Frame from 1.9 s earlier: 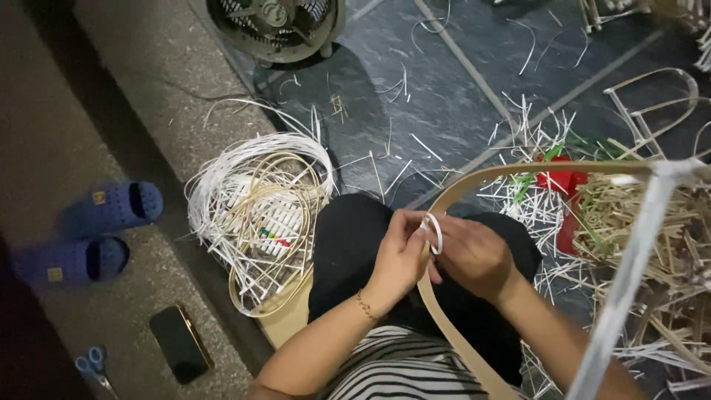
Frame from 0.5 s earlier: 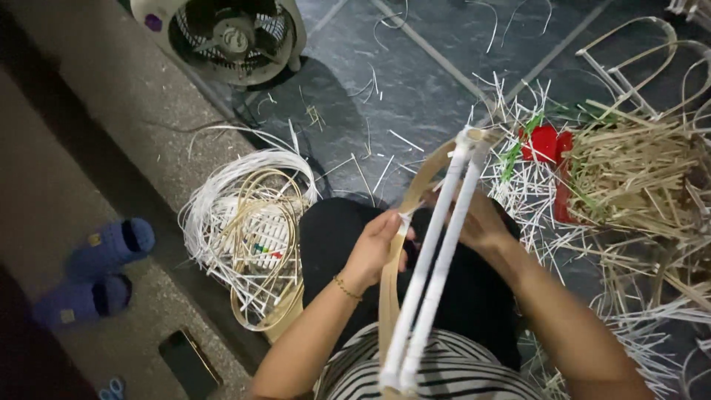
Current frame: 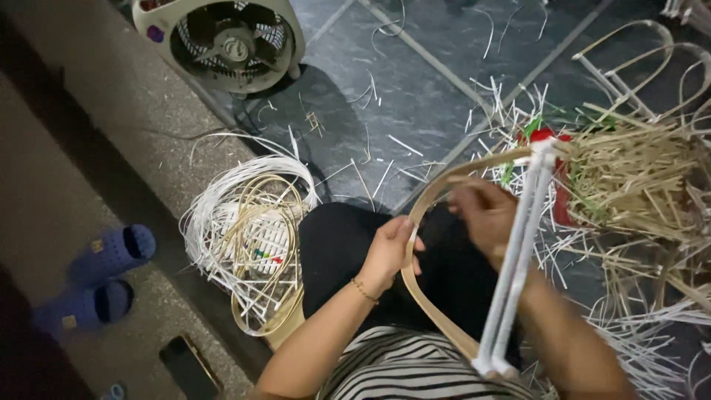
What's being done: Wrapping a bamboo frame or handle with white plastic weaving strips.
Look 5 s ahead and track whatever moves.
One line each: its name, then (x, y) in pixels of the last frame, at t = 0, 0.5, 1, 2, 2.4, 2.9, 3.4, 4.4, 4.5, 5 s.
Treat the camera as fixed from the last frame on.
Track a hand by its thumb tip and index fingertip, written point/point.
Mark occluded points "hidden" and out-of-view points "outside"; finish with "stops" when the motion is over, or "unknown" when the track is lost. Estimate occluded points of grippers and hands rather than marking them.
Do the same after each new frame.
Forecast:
U-shaped bamboo frame with white crossbars: (483, 256) (471, 261) (528, 256) (527, 257) (520, 251) (471, 243) (390, 180) (434, 178) (437, 182) (430, 181)
short white plastic strip: (420, 222) (441, 201) (429, 216) (423, 220) (428, 218) (429, 224) (479, 211) (501, 214) (500, 213) (466, 233)
dark knife with green handle: hidden hidden hidden hidden hidden hidden (530, 318) (511, 318) (519, 326) (481, 275)
left hand: (412, 220)/(422, 225) (405, 221)/(416, 213) (409, 222)/(419, 208) (414, 225)/(425, 217) (413, 223)/(423, 217) (418, 226)/(431, 225) (442, 223)/(455, 235) (464, 227)/(474, 234) (465, 227)/(476, 229) (463, 225)/(476, 222)
right hand: (449, 198)/(447, 186) (504, 216)/(476, 205) (430, 237)/(430, 229) (415, 245)/(419, 232) (424, 236)/(419, 224) (445, 225)/(443, 211) (544, 305)/(552, 302) (512, 350)/(522, 337) (516, 354)/(530, 340) (471, 302)/(498, 269)

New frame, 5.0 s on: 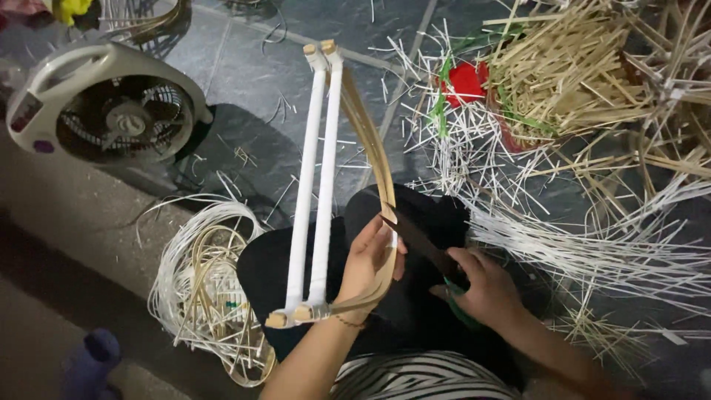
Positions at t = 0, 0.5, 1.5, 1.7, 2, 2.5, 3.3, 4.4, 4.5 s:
U-shaped bamboo frame with white crossbars: (339, 200) (290, 138) (310, 212) (334, 219) (346, 256) (331, 253) (333, 252) (355, 253) (357, 253)
short white plastic strip: (393, 233) (311, 228) hidden hidden hidden hidden hidden hidden hidden
dark knife with green handle: (435, 260) (517, 285) hidden hidden hidden hidden hidden hidden hidden
white plastic weaving strip: hidden hidden (489, 204) (490, 149) (407, 172) (420, 228) (405, 267) (320, 226) (337, 221)
left hand: (386, 228)/(400, 217) (289, 226)/(315, 224) (279, 247)/(272, 231) (280, 244)/(288, 255) (308, 261)/(308, 273) (321, 264)/(319, 254) (320, 270)/(315, 251) (332, 264)/(333, 250) (333, 263)/(335, 255)
right hand: (435, 291)/(448, 247) (526, 286)/(526, 272) (478, 185)/(475, 182) (471, 166)/(482, 152) (405, 177)/(397, 168) (358, 257)/(363, 248) (336, 263)/(329, 266) (349, 241)/(353, 250) (355, 252)/(358, 255)

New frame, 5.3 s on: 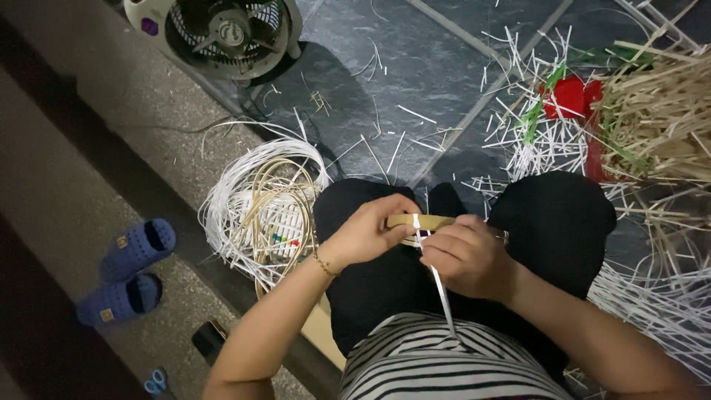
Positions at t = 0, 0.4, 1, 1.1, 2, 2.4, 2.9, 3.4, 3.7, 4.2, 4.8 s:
U-shaped bamboo frame with white crossbars: (433, 228) (431, 234) (429, 234) (434, 235) (440, 240) (434, 236) (438, 239) (435, 198) (442, 177) (418, 162) (430, 170)
white plastic weaving strip: (439, 287) (458, 209) (422, 185) (421, 223) (438, 174) (430, 219) (492, 226) (418, 156) (419, 202) (444, 184) (499, 179)
left hand: (413, 233)/(415, 219) (413, 249)/(414, 226) (407, 240)/(413, 225) (407, 240)/(411, 226) (409, 243)/(417, 225) (410, 243)/(412, 228) (409, 250)/(415, 226) (360, 191)/(367, 178) (382, 201)/(395, 206) (395, 213)/(407, 218) (399, 214)/(415, 216)
right hand: (424, 260)/(427, 255) (418, 204)/(422, 210) (441, 220)/(442, 219) (423, 251)/(418, 246) (460, 159)/(460, 175) (419, 270)/(415, 265) (409, 202)/(416, 218) (497, 136)/(489, 148) (444, 201)/(444, 180) (457, 177)/(452, 172) (420, 210)/(417, 197)

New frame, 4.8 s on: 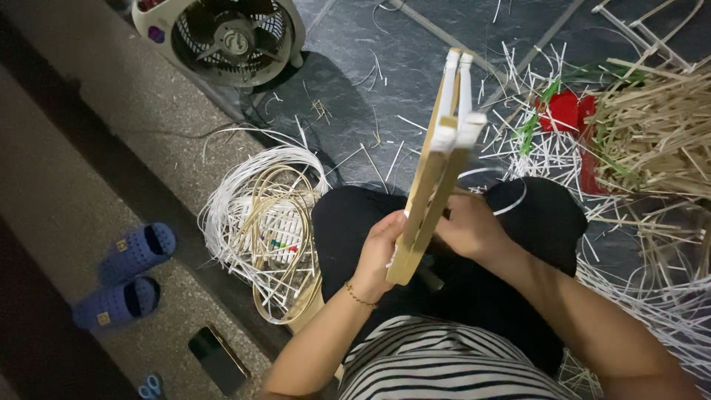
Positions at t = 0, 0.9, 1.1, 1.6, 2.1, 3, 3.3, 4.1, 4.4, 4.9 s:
U-shaped bamboo frame with white crossbars: (435, 172) (434, 172) (435, 172) (401, 175) (408, 177) (440, 184) (428, 185) (418, 172) (431, 175) (374, 155)
white plastic weaving strip: (505, 183) (502, 184) (497, 210) (483, 229) (463, 188) (472, 169) (463, 191) (485, 185) (514, 188) (415, 280)
left hand: (404, 216)/(420, 219) (407, 221)/(423, 220) (407, 217)/(423, 214) (399, 214)/(415, 222) (400, 216)/(421, 221) (410, 210)/(432, 224) (409, 220)/(426, 226) (417, 230)/(422, 218) (414, 213)/(422, 220) (397, 191)/(408, 200)
right hand: (426, 212)/(423, 199) (426, 219)/(416, 208) (425, 226)/(418, 218) (441, 222)/(443, 214) (433, 205)/(438, 202) (436, 206)/(432, 194) (439, 219)/(425, 198) (436, 228)/(446, 213) (430, 233)/(426, 215) (442, 249)/(428, 229)

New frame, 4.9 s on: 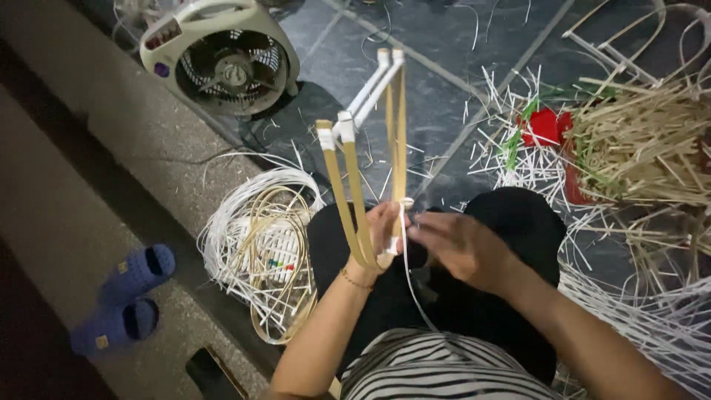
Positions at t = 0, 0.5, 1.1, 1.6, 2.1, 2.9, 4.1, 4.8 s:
U-shaped bamboo frame with white crossbars: (369, 167) (377, 161) (363, 131) (391, 130) (395, 143) (358, 200) (361, 228) (396, 175)
dark knife with green handle: hidden hidden hidden hidden hidden (530, 323) (533, 294) (598, 309)
white plastic weaving strip: (411, 283) (424, 294) (472, 223) (474, 290) (479, 279) (493, 267) (498, 258) hidden
left hand: (393, 200)/(404, 209) (399, 198)/(414, 205) (418, 190)/(427, 197) (436, 201)/(446, 204) (439, 201)/(451, 205) (437, 202)/(445, 197) (441, 220)/(445, 221) (360, 199)/(371, 211)
right hand: (436, 253)/(421, 234) (429, 276)/(423, 271) (563, 285)/(571, 272) (514, 349)/(519, 345) (527, 351)/(535, 331) (511, 347)/(493, 341) (486, 327)/(495, 292) (546, 323)/(559, 324)

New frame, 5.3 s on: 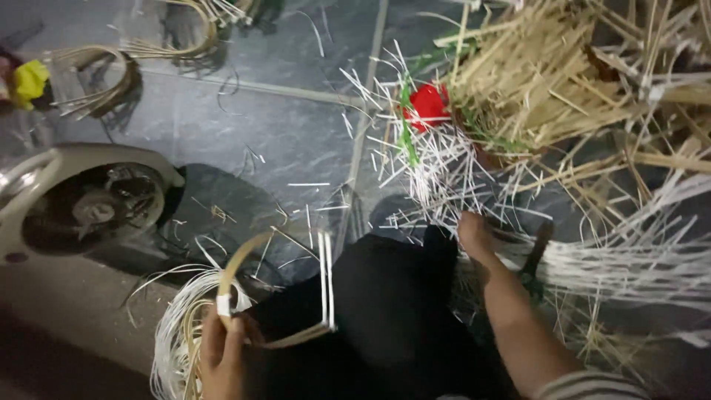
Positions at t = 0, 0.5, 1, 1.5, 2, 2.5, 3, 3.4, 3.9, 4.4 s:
U-shaped bamboo frame with white crossbars: (276, 289) (308, 312) (309, 311) (300, 320) (293, 329) (298, 331) (299, 319) (306, 322) (288, 335) (298, 327)
white plastic weaving strip: (500, 233) (442, 111) (335, 246) (335, 387) (351, 363) (286, 253) (341, 387) (243, 227) (303, 275) (354, 368)
left hand: (240, 322)/(234, 302) (249, 333)/(257, 342) (281, 315)/(292, 313) (291, 345)/(287, 325) (288, 341)/(279, 321) (284, 344)/(273, 326) (282, 335)/(279, 317) (299, 348)/(285, 328) (277, 349)/(269, 331) (294, 344)/(290, 326)
right hand: (457, 219)/(458, 220) (359, 204)/(355, 201) (322, 280)/(319, 271) (305, 353)/(297, 355) (283, 325)/(282, 326) (308, 291)/(325, 292) (307, 373)/(301, 364) (266, 298)/(280, 297) (305, 294)/(318, 289) (292, 356)/(293, 344)

